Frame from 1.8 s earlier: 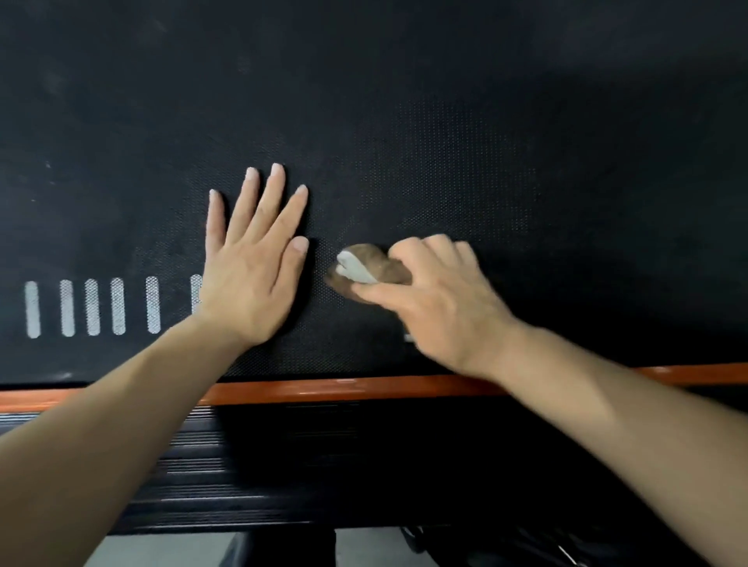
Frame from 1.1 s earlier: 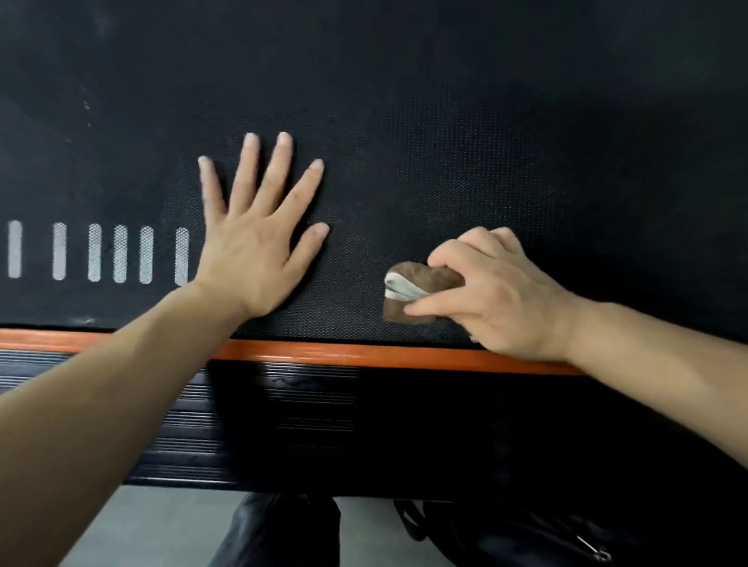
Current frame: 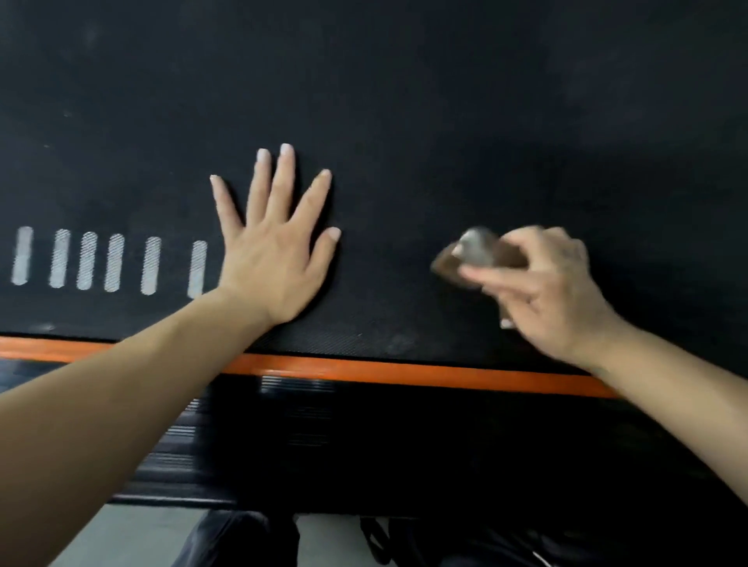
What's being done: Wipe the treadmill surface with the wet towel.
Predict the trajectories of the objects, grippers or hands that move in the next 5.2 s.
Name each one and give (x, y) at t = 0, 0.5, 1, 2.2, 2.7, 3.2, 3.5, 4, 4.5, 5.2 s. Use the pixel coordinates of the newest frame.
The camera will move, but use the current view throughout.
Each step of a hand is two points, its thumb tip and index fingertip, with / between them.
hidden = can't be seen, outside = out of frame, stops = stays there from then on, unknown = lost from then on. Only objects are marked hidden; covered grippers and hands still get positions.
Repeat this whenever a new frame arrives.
brown towel with grey trim: (489, 260) (608, 207) (588, 142) outside outside outside outside outside outside (641, 11)
left hand: (332, 228)/(321, 174) (446, 194)/(433, 142) (465, 174)/(455, 121) (484, 46)/outside (485, 46)/outside (485, 48)/outside (483, 48)/outside (554, 55)/(542, 2) stops
right hand: (492, 278)/(463, 263) (587, 232)/(576, 200) (569, 164)/(568, 129) outside outside outside outside outside outside (625, 35)/(622, 7)

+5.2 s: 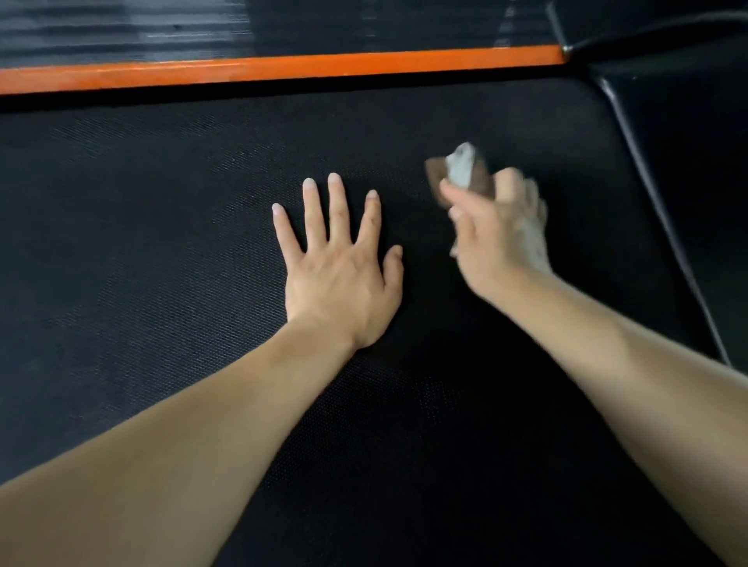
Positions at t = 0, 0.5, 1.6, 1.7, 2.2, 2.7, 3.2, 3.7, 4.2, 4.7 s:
brown towel with grey trim: (464, 181) (466, 250) (533, 372) (490, 433) (531, 461) (706, 429) (716, 404) (654, 271) (587, 260) (569, 236)
left hand: (394, 244)/(366, 190) (395, 253)/(366, 199) (420, 376)/(389, 307) (420, 375)/(387, 306) (417, 370)/(386, 307) (447, 399)/(415, 332) (460, 351)/(434, 291) (489, 338)/(458, 273) (489, 339)/(456, 275) (487, 280)/(456, 218)
right hand: (458, 205)/(446, 176) (465, 281)/(445, 250) (521, 412)/(507, 368) (496, 479)/(468, 432) (534, 505)/(512, 458) (660, 454)/(681, 409) (681, 421)/(700, 383) (622, 301)/(638, 263) (573, 290)/(573, 249) (563, 261)/(555, 221)

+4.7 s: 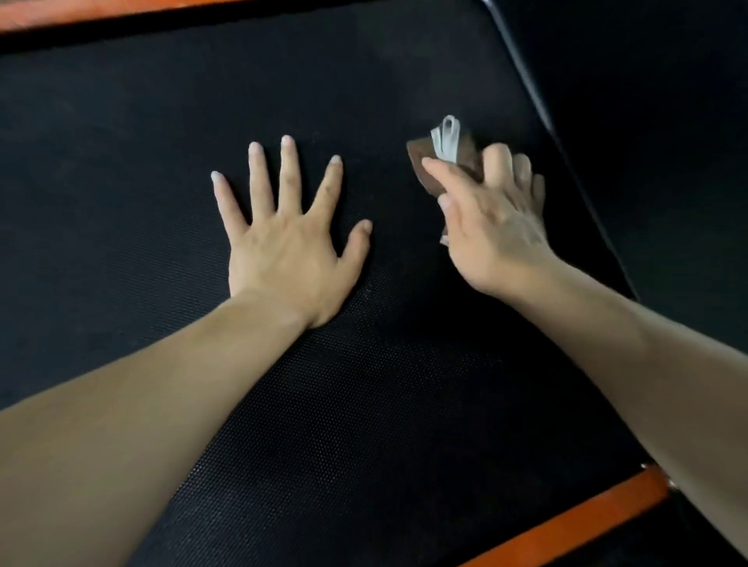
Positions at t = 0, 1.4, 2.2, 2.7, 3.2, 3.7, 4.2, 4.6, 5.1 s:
brown towel with grey trim: (451, 159) outside (485, 6) (572, 195) (644, 353) (617, 406) (456, 490) (492, 484) (244, 562)
left hand: (362, 216)/(327, 154) (366, 221)/(333, 159) (364, 222)/(333, 160) (365, 222)/(330, 160) (291, 438)/(275, 355) (231, 512)/(216, 422) outside/(103, 514) outside/(92, 528) outside
right hand: (450, 187)/(436, 145) (437, 15)/outside (482, 51)/(483, 31) (561, 243)/(556, 202) (605, 381)/(621, 356) (575, 414)/(623, 432) (465, 470)/(512, 472) (433, 483)/(486, 489) outside

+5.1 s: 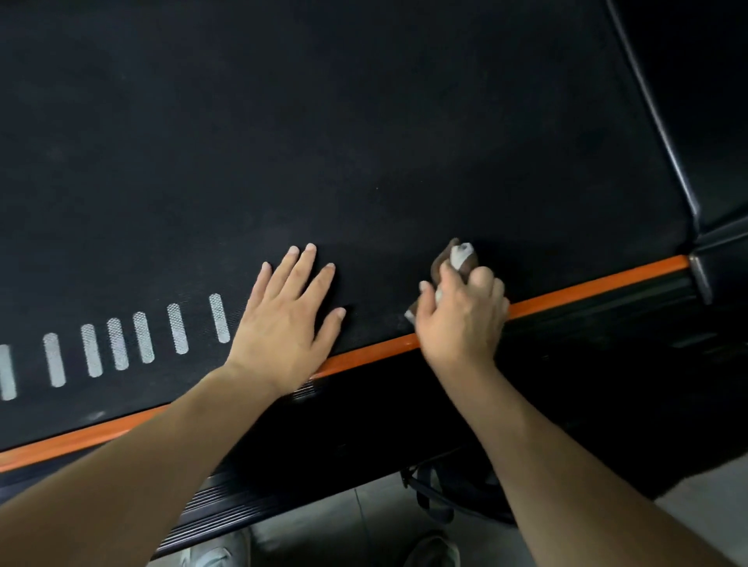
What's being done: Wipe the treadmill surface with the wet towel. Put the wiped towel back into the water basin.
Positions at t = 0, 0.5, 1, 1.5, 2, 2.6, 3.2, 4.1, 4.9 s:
brown towel with grey trim: (453, 267) (276, 310) (57, 421) outside outside outside outside outside outside
left hand: (340, 306)/(329, 267) (171, 337)/(175, 318) outside/(14, 429) outside unknown
right hand: (427, 288)/(444, 277) (267, 346)/(266, 314) (31, 450)/(77, 309) outside unknown

